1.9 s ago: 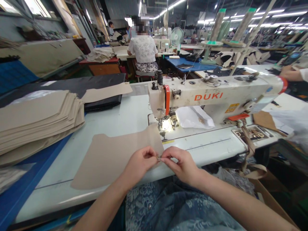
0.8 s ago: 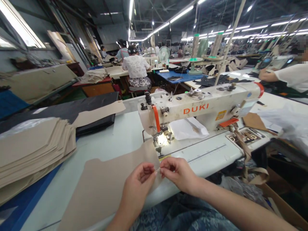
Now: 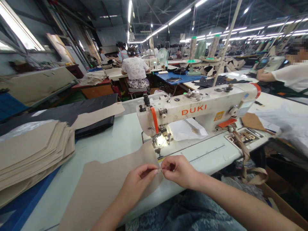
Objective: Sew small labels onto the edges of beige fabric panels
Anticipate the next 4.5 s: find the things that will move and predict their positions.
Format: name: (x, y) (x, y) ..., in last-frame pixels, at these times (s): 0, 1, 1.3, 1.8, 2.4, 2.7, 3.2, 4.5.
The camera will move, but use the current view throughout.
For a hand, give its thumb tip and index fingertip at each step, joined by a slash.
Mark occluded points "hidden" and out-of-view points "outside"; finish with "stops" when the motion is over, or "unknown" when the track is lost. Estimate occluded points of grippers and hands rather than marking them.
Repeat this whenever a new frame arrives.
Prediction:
beige fabric panel: (110, 186) (116, 194) (116, 193) (116, 192) (114, 190) (115, 188) (116, 187) (115, 191)
small beige label with ring: (160, 169) (153, 153) (155, 153) (155, 154) (155, 157) (156, 157) (156, 156) (155, 154)
left hand: (156, 169)/(158, 169) (151, 157)/(153, 156) (154, 154)/(155, 158) (154, 154)/(156, 156) (154, 154)/(156, 156) (154, 154)/(156, 157) (156, 154)/(156, 157) (152, 154)/(153, 155)
right hand: (164, 173)/(163, 174) (156, 154)/(156, 155) (157, 154)/(157, 155) (166, 162)/(165, 164) (159, 169)/(158, 169) (159, 169)/(158, 169) (158, 169)/(158, 169) (157, 164)/(158, 162)

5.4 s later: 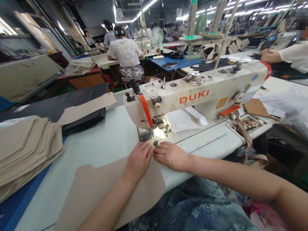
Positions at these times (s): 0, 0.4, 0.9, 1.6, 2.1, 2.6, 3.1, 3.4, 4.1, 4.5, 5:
beige fabric panel: (110, 189) (111, 188) (110, 186) (110, 188) (115, 174) (116, 168) (116, 167) (115, 168) (116, 170) (116, 168) (115, 167)
small beige label with ring: (153, 149) (153, 149) (153, 149) (152, 148) (153, 139) (152, 136) stops
left hand: (152, 148)/(153, 151) (151, 147)/(153, 150) (151, 148)/(153, 149) (151, 150)/(153, 148) (152, 141)/(154, 141) (152, 137)/(154, 136) (151, 137)/(153, 136) (151, 137)/(153, 136) (151, 142)/(153, 136) (152, 140)/(153, 136) (152, 139)/(153, 135)
right hand: (155, 159)/(156, 158) (155, 159)/(157, 160) (155, 159)/(157, 160) (154, 158)/(155, 156) (156, 149)/(156, 147) (155, 144)/(156, 143) (155, 143)/(156, 143) (155, 143)/(155, 143) (156, 148)/(154, 146) stops

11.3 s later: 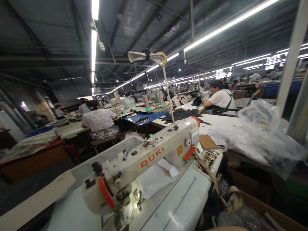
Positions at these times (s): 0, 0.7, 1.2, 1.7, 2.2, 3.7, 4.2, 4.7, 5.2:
small metal ring: hidden hidden hidden (156, 187) (138, 229) outside outside outside outside

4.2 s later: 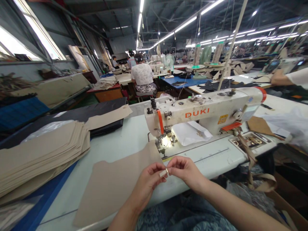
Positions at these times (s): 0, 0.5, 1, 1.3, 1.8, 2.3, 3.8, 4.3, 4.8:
beige fabric panel: (116, 180) (116, 180) (116, 180) (116, 180) (116, 180) (116, 180) (121, 189) stops
small beige label: (163, 173) (163, 177) (164, 178) (165, 174) (165, 176) (166, 175) (158, 154) stops
small metal ring: (167, 172) (165, 174) (166, 176) (168, 172) (167, 174) (167, 173) (159, 153) stops
left hand: (169, 172)/(166, 171) (164, 177)/(162, 176) (164, 179)/(161, 179) (167, 178)/(164, 171) (166, 179)/(165, 177) (166, 178)/(165, 177) (156, 157)/(157, 156) (157, 155)/(159, 158) (157, 155)/(158, 158)
right hand: (165, 172)/(168, 170) (163, 180)/(166, 174) (170, 179)/(171, 182) (171, 177)/(172, 181) (169, 176)/(169, 177) (169, 177)/(168, 180) (161, 155)/(160, 157) stops

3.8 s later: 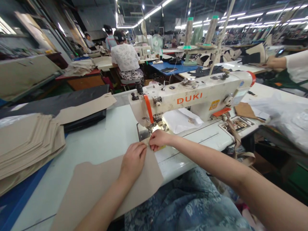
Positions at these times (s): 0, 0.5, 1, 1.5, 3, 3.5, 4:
beige fabric panel: (108, 186) (107, 186) (107, 185) (108, 183) (111, 179) (109, 180) (107, 181)
right hand: (151, 146)/(150, 148) (150, 146)/(151, 147) (150, 145)/(151, 148) (161, 159)/(158, 159) (151, 157)/(152, 158) (151, 157)/(152, 157) (151, 154)/(152, 152)

